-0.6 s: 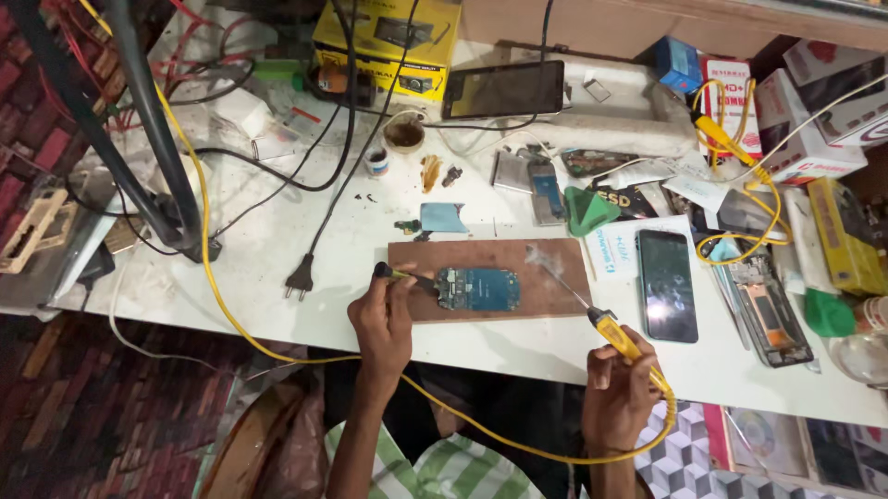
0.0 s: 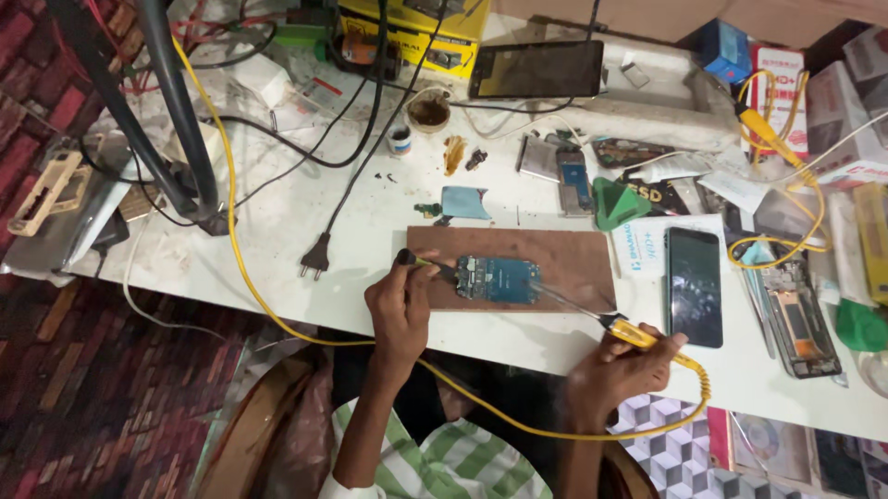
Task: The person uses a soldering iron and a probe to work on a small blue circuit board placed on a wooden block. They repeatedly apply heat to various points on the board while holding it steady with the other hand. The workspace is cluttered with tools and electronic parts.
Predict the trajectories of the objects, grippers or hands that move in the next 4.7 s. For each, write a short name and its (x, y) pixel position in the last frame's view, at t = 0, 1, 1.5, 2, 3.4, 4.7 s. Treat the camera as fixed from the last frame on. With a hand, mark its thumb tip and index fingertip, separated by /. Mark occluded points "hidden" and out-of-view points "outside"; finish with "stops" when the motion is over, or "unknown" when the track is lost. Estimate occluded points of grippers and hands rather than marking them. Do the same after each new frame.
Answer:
yellow soldering iron: (624, 331) (596, 334) (584, 346) (567, 352) (538, 348) (512, 324)
green and black screwdriver: (423, 263) (425, 259) (425, 258) (386, 285) (395, 256) (395, 256)
left hand: (424, 264)/(429, 252) (428, 262)/(433, 251) (428, 261)/(434, 252) (382, 284)/(400, 260) (551, 416)/(579, 362) (515, 365)/(541, 344)
right hand: (683, 342)/(640, 341) (654, 340)/(612, 338) (626, 355)/(609, 344) (596, 367)/(587, 358) (516, 353)/(528, 350) (585, 142)/(595, 131)

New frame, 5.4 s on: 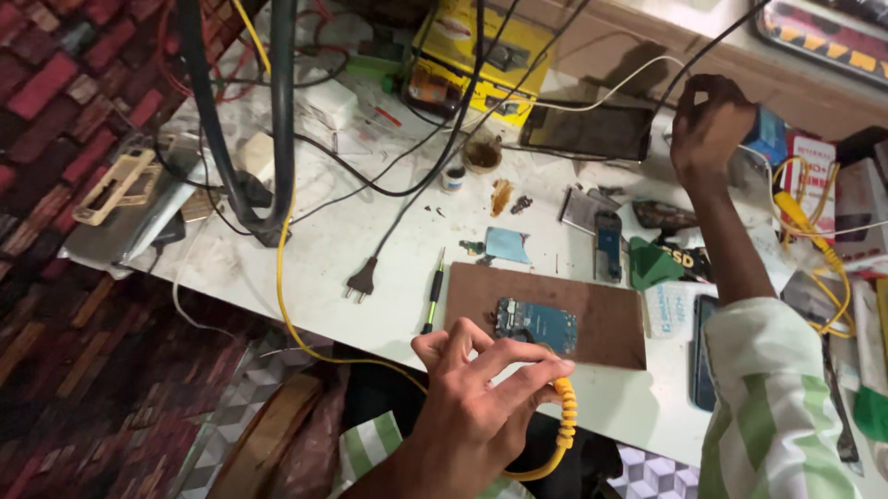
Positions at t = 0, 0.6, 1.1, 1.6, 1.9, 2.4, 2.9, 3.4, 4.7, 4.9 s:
yellow soldering iron: (558, 377) (556, 371) (557, 364) (547, 346) (571, 333) (589, 345) (598, 362) (593, 367) (579, 372) (581, 369)
black multimeter probe with lead: (583, 159) (583, 159) (583, 159) (583, 159) (583, 159) (591, 161) (594, 156) (584, 147) (516, 127) (522, 119)
small round tin of brown flux: (481, 152) (481, 152) (481, 152) (481, 152) (481, 152) (481, 152) (481, 152) (481, 152) (483, 164) (483, 176)
left hand: (545, 391)/(567, 370) (550, 384)/(565, 362) (554, 379)/(568, 353) (538, 350)/(561, 335) (558, 338)/(582, 325) (571, 348)/(595, 335) (586, 368)/(602, 349) (580, 369)/(596, 349) (567, 373)/(584, 354) (570, 374)/(585, 354)
right hand: (691, 96)/(687, 90) (650, 75)/(649, 71) (614, 167)/(613, 131) (629, 168)/(629, 169) (634, 175)/(630, 172) (635, 150)/(633, 138) (616, 139)/(623, 123) (583, 156)/(590, 150) (518, 139)/(500, 147) (531, 131)/(516, 136)

